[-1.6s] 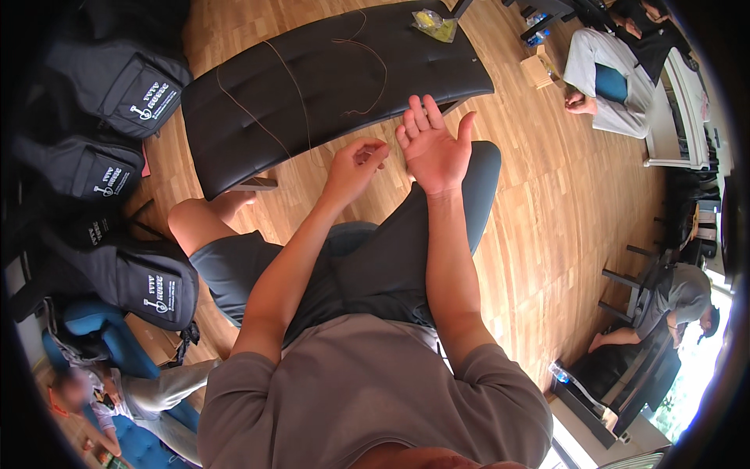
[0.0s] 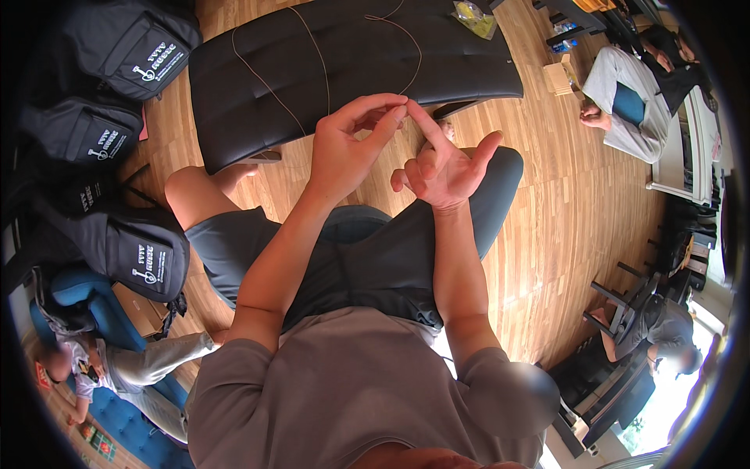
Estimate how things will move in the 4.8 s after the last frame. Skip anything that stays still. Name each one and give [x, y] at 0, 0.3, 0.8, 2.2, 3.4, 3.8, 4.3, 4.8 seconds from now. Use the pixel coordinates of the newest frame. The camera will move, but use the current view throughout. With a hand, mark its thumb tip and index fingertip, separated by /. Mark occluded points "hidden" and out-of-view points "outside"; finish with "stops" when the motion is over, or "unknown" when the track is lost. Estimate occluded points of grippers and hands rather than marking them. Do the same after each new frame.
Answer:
left hand: [401, 117]/[400, 98] [403, 118]/[400, 98] [395, 113]/[397, 97] [398, 116]/[397, 99] [400, 119]/[398, 100] [395, 115]/[396, 100] [312, 90]/[311, 73] [259, 97]/[248, 88]
right hand: [506, 137]/[405, 104] [508, 142]/[403, 105] [509, 140]/[401, 104] [506, 140]/[401, 103] [504, 140]/[398, 105] [497, 136]/[395, 104] [469, 133]/[385, 104] [402, 140]/[390, 165]

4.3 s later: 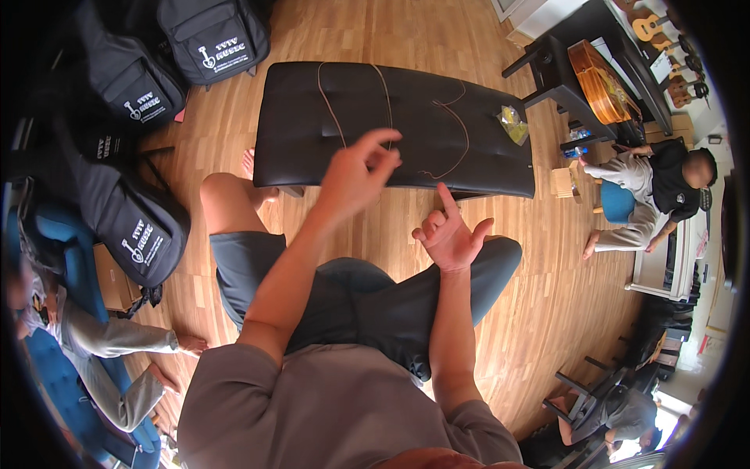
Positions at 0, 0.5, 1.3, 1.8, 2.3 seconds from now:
left hand: [392, 155]/[394, 139] [336, 139]/[325, 125] [322, 121]/[329, 114] [327, 131]/[328, 123] [337, 136]/[306, 116]
right hand: [496, 223]/[438, 184] [445, 216]/[428, 233] [409, 228]/[401, 230] [447, 206]/[421, 212] [485, 210]/[433, 184]

